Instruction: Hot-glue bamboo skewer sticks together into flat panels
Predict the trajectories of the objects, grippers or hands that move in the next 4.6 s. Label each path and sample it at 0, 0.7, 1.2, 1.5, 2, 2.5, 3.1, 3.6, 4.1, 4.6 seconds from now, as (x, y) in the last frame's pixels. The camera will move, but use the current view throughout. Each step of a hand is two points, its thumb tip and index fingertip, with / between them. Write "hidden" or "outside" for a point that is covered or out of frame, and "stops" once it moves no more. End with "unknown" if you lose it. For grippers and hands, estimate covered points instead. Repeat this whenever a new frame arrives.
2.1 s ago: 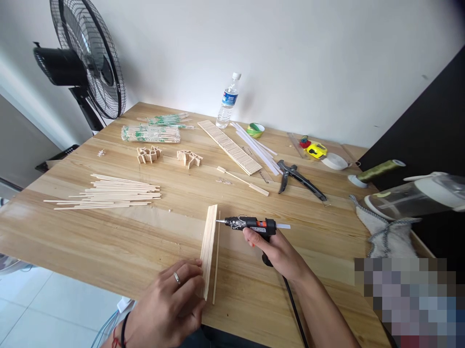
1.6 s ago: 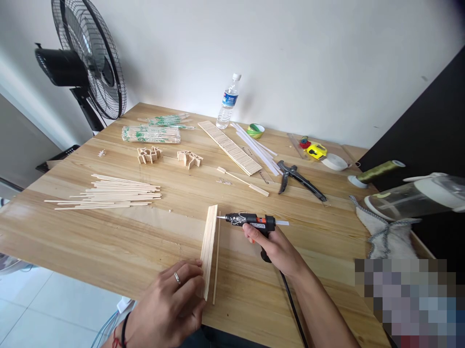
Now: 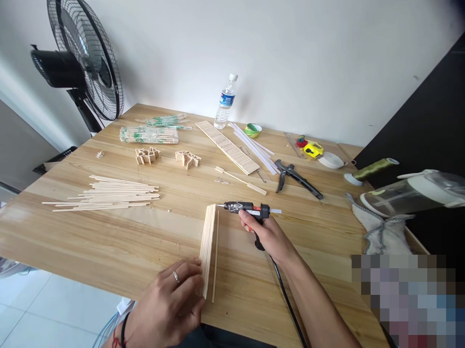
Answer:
black hot glue gun: (251, 211) (282, 222) (285, 230) stops
single bamboo skewer: (216, 253) (216, 253) (216, 253) (216, 253) (223, 255) (220, 253) (216, 251) (214, 248) (212, 247) (213, 244)
left hand: (197, 294)/(208, 287) (197, 294)/(210, 285) (199, 285)/(213, 270) (202, 285)/(213, 270) (198, 281)/(210, 266) (201, 281)/(215, 271) (201, 280)/(210, 282) (199, 276)/(208, 282) (196, 273)/(203, 283) (191, 287)/(205, 273)
right hand: (240, 209)/(247, 226) (270, 222)/(278, 225) (232, 272)/(226, 257) (214, 280)/(213, 252) (218, 278)/(216, 276) (220, 266)/(217, 250) (216, 271)/(217, 238) (215, 267)/(216, 231) (213, 262)/(215, 228) (222, 243)/(217, 220)

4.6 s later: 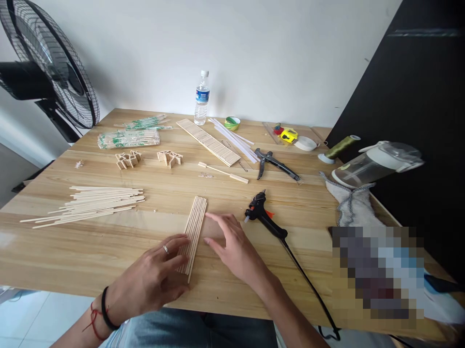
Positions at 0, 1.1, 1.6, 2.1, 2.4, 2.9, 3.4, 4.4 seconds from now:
left hand: (183, 280)/(194, 265) (186, 273)/(191, 268) (186, 269)/(190, 271) (186, 267)/(190, 266) (189, 272)/(193, 262) (188, 268)/(196, 262) (188, 269)/(197, 263) (185, 266)/(195, 261)
right hand: (209, 235)/(202, 214) (210, 204)/(202, 193) (210, 203)/(201, 194) (208, 205)/(201, 193) (205, 212)/(203, 193) (205, 211)/(197, 195) (205, 211)/(200, 193) (204, 212)/(202, 196)

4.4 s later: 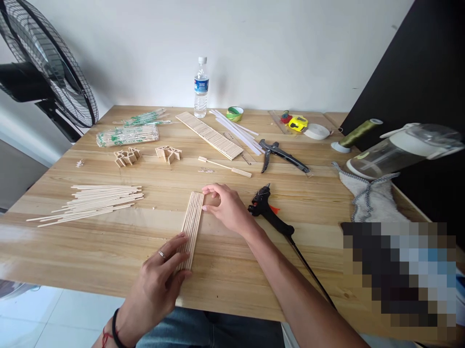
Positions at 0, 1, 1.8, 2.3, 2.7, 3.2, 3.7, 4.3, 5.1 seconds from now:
narrow panel of long bamboo skewers: (191, 228) (191, 229) (184, 234) (179, 225) (180, 226) (180, 225) (180, 225) (177, 224) (208, 165)
left hand: (184, 264)/(194, 259) (185, 266)/(192, 259) (158, 269)/(161, 267) (142, 249)/(147, 249) (143, 253)/(149, 252) (143, 252)/(147, 252) (143, 252)/(148, 251) (142, 248)/(144, 249) (172, 173)/(174, 181)
right hand: (204, 208)/(201, 192) (203, 207)/(202, 193) (208, 195)/(207, 194) (208, 197)/(210, 195) (209, 197)/(211, 195) (209, 197)/(214, 198) (214, 194)/(225, 198) (218, 189)/(226, 192) (232, 183)/(235, 186)

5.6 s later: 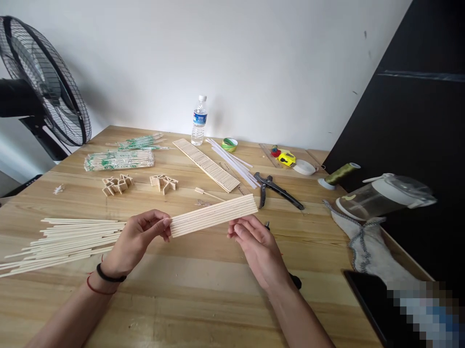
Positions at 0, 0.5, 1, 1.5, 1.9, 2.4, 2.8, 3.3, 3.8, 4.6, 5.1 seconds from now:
narrow panel of long bamboo skewers: (214, 216) (219, 230) (212, 223) (220, 220) (230, 227) (234, 232) (235, 231) (240, 235) (244, 242) (251, 250) (256, 253)
left hand: (172, 219)/(172, 229) (178, 224)/(175, 233) (174, 218)/(170, 221) (169, 234)/(181, 234) (176, 247)/(193, 250) (179, 251)/(195, 255) (177, 251)/(192, 252) (185, 256)/(196, 257) (189, 267)/(204, 267) (188, 267)/(202, 269) (184, 257)/(199, 259)
right hand: (237, 223)/(235, 222) (263, 213)/(262, 225) (255, 213)/(252, 220) (267, 216)/(266, 213) (282, 213)/(273, 206) (284, 212)/(258, 211) (282, 211)/(258, 213) (238, 236)/(224, 230) (221, 262)/(214, 241) (220, 280)/(214, 244) (212, 270)/(216, 240)

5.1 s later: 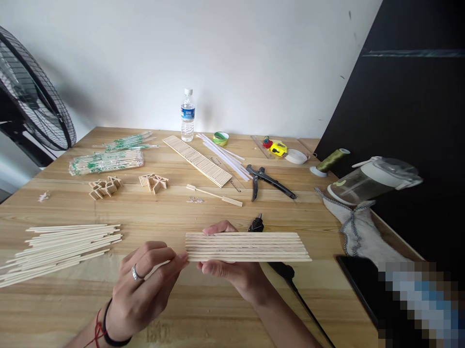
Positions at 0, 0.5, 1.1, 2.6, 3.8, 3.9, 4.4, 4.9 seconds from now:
narrow panel of long bamboo skewers: (246, 246) (249, 244) (248, 249) (229, 262) (217, 249) (216, 247) (220, 253) (223, 256)
left hand: (173, 257)/(187, 258) (166, 248)/(175, 253) (167, 241)/(167, 260) (196, 292)/(193, 305) (190, 269)/(185, 291) (186, 268)/(184, 289) (191, 275)/(195, 293) (191, 274)/(190, 296)
right hand: (201, 268)/(206, 237) (205, 257)/(211, 228) (198, 259)/(204, 233) (286, 208)/(253, 241) (258, 235)/(232, 210) (233, 265)/(216, 223) (208, 285)/(200, 252) (219, 282)/(209, 245)

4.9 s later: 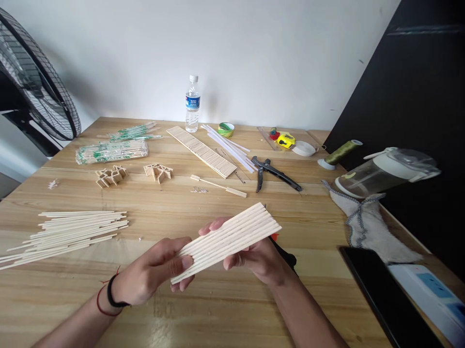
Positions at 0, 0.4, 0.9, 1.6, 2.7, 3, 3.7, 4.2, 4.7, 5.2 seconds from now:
narrow panel of long bamboo skewers: (227, 241) (226, 240) (227, 240) (197, 243) (186, 223) (189, 235) (189, 242) stops
left hand: (196, 257)/(194, 277) (196, 258)/(192, 278) (197, 258)/(193, 282) (205, 273)/(200, 275) (200, 245)/(199, 245) (199, 257)/(190, 259) (190, 238)/(192, 236) (183, 233)/(191, 237) (184, 233)/(186, 238) (182, 236)/(183, 239)
right hand: (223, 264)/(214, 230) (220, 263)/(212, 230) (233, 261)/(219, 221) (218, 218)/(204, 226) (209, 229)/(207, 235) (208, 231)/(211, 236) (204, 232)/(191, 232) (201, 237)/(185, 232) stops

